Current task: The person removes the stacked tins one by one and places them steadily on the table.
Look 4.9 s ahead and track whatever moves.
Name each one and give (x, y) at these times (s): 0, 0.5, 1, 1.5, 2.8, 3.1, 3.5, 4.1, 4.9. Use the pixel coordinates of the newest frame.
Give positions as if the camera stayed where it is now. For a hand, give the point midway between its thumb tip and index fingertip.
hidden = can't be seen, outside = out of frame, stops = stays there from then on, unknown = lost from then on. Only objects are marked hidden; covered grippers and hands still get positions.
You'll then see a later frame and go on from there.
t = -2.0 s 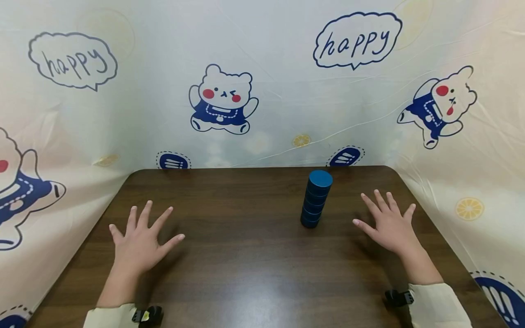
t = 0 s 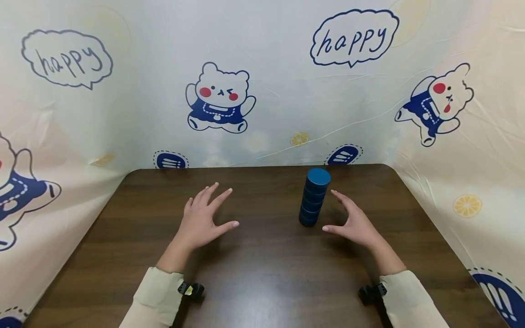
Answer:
left hand: (227, 206) (242, 201) (252, 198) (263, 196) (289, 187) (296, 186) (302, 182) (310, 181) (308, 180)
right hand: (320, 209) (315, 208) (311, 208) (309, 205) (306, 203) unknown

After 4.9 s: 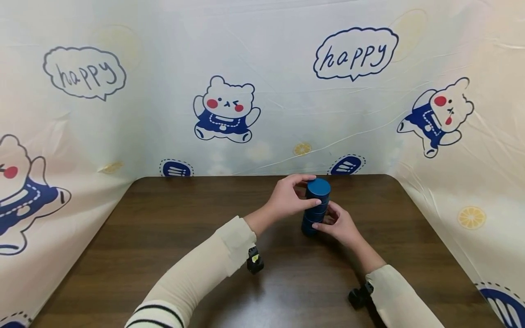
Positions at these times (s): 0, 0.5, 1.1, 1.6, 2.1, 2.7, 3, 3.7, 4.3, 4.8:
round blue tin: (318, 190) (314, 190) (307, 191) (299, 193) (290, 199) (285, 204) (283, 206) (277, 211) (272, 212) (270, 212)
left hand: (311, 189) (307, 189) (299, 191) (291, 193) (282, 199) (277, 204) (275, 206) (269, 212) (264, 212) (262, 211)

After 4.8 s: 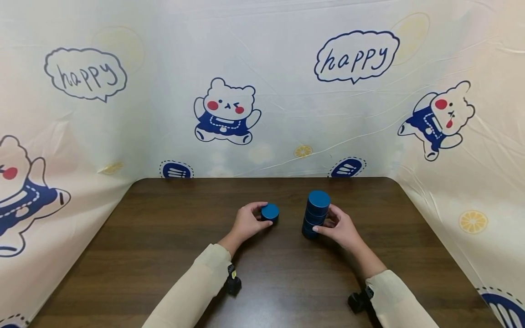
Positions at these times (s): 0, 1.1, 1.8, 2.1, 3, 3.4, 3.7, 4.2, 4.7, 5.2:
left hand: (262, 213) (261, 212) (260, 209) (263, 208) (280, 206) (286, 207) (291, 207) (297, 207) (304, 206) (310, 202)

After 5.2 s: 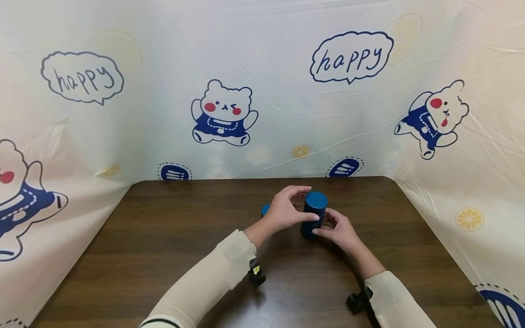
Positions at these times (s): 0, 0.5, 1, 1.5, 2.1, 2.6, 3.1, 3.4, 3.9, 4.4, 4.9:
round blue tin: (316, 204) (316, 204) (312, 204) (308, 202) (300, 204) (293, 203) (288, 204) (286, 207) (281, 209) (276, 211) (266, 210)
left hand: (308, 202) (309, 203) (305, 203) (301, 201) (292, 203) (286, 202) (281, 204) (279, 207) (274, 209) (268, 211) (259, 209)

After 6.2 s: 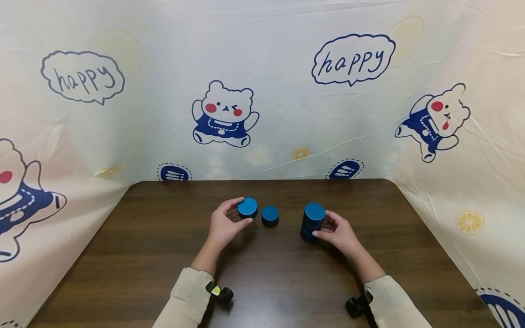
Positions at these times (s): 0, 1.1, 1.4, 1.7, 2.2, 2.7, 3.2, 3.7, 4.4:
left hand: (240, 209) (234, 215) (233, 217) (234, 218) (233, 217) (231, 214) (238, 210) (249, 210) (265, 214)

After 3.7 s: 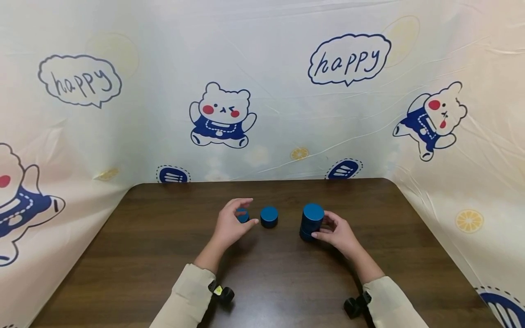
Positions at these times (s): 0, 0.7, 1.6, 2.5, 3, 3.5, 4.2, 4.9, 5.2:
left hand: (248, 211) (264, 215) (276, 218) (286, 215) (293, 213) (300, 214) (307, 216) (303, 218) (302, 218)

